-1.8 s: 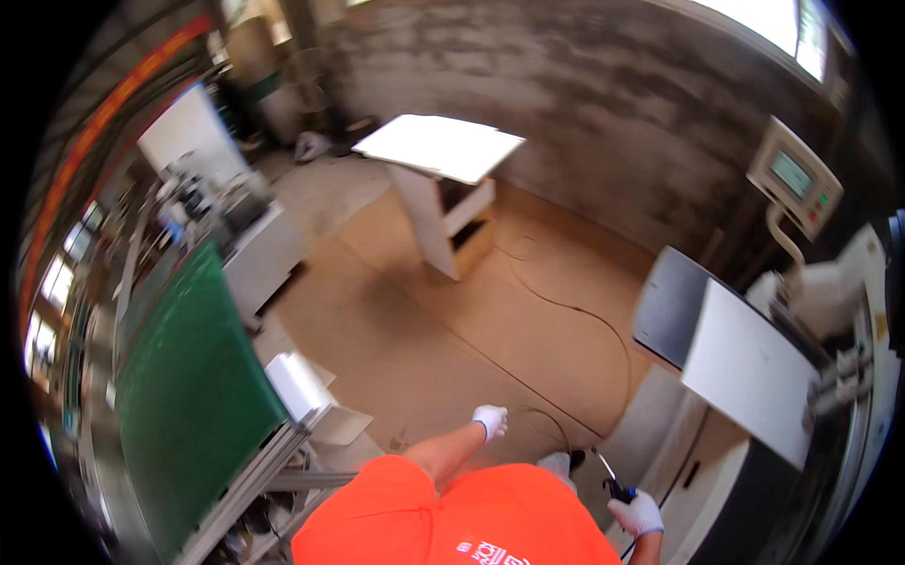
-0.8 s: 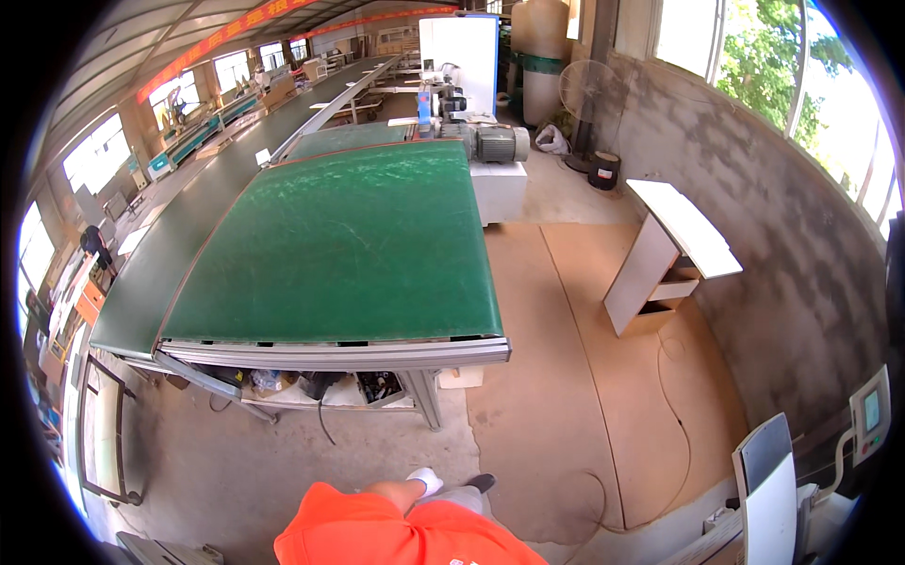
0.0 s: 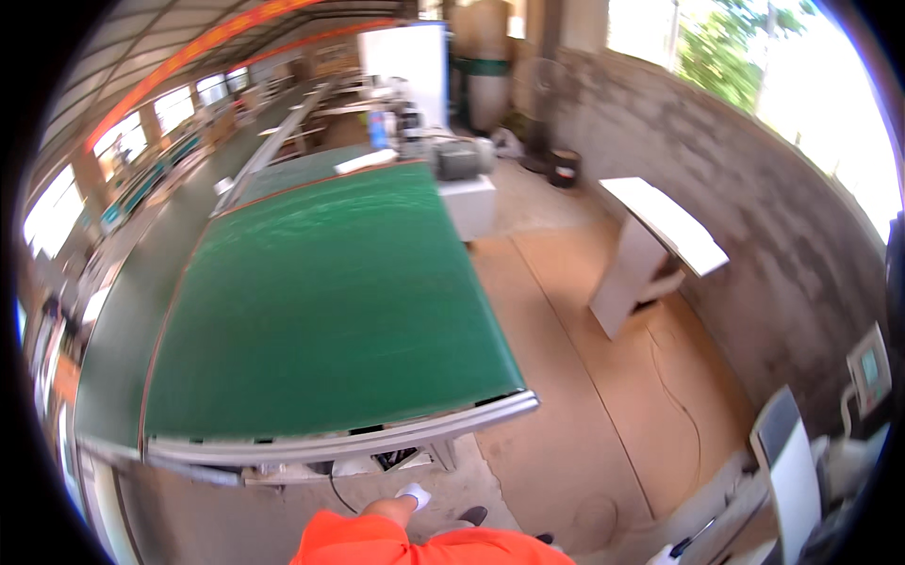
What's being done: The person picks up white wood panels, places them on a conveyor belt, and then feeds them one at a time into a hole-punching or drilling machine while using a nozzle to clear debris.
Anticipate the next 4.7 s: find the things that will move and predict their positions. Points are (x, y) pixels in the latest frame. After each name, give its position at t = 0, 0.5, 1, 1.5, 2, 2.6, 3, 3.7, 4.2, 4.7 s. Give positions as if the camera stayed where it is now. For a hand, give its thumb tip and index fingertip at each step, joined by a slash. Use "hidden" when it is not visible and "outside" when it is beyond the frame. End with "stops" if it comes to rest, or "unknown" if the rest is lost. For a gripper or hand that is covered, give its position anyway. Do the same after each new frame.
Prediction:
blue and black air blow gun: (683, 545) outside (690, 558) outside (709, 547) outside (735, 528) (730, 553) outside hidden
long white wood panel: (796, 487) (796, 487) (796, 487) (796, 487) (796, 487) (796, 487) (803, 471) (778, 492) outside hidden
left hand: (427, 497)/(418, 497) (501, 474)/(495, 475) (678, 460)/(675, 457) (750, 469)/(739, 478) (747, 470)/(742, 479) (747, 471)/(743, 475) (744, 468)/(741, 473) (737, 391)/(718, 395) outside outside
right hand: (676, 533)/(679, 537) outside (688, 555)/(681, 563) (701, 564)/outside (711, 539)/(697, 551) outside (737, 521)/(722, 535) (737, 543)/(731, 540) outside outside

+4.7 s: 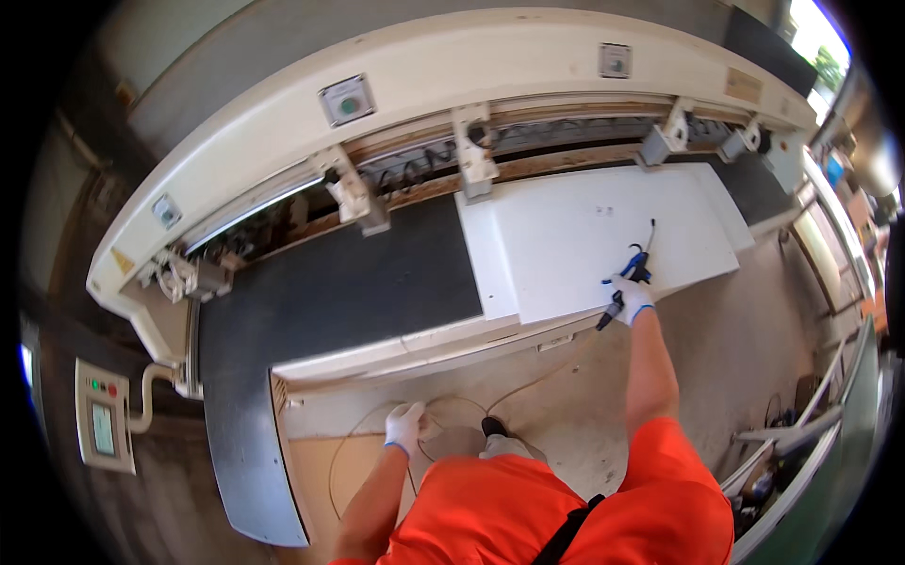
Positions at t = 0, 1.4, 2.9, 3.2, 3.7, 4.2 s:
blue and black air blow gun: (633, 268) (295, 555) (361, 370) (321, 366) (238, 271) (272, 334)
long white wood panel: (611, 240) hidden (581, 233) stops
small square white wood panel: hidden outside (205, 374) (194, 349) (187, 339) (191, 340)
left hand: (419, 408)/(422, 411) outside (295, 426)/(268, 393) (284, 386)/(260, 359) (276, 374)/(253, 349) (277, 374)/(253, 348)
right hand: (612, 278)/(616, 282) outside/(313, 558) (356, 394)/(365, 394) (317, 380)/(322, 382) (235, 294)/(247, 271) (270, 355)/(286, 336)

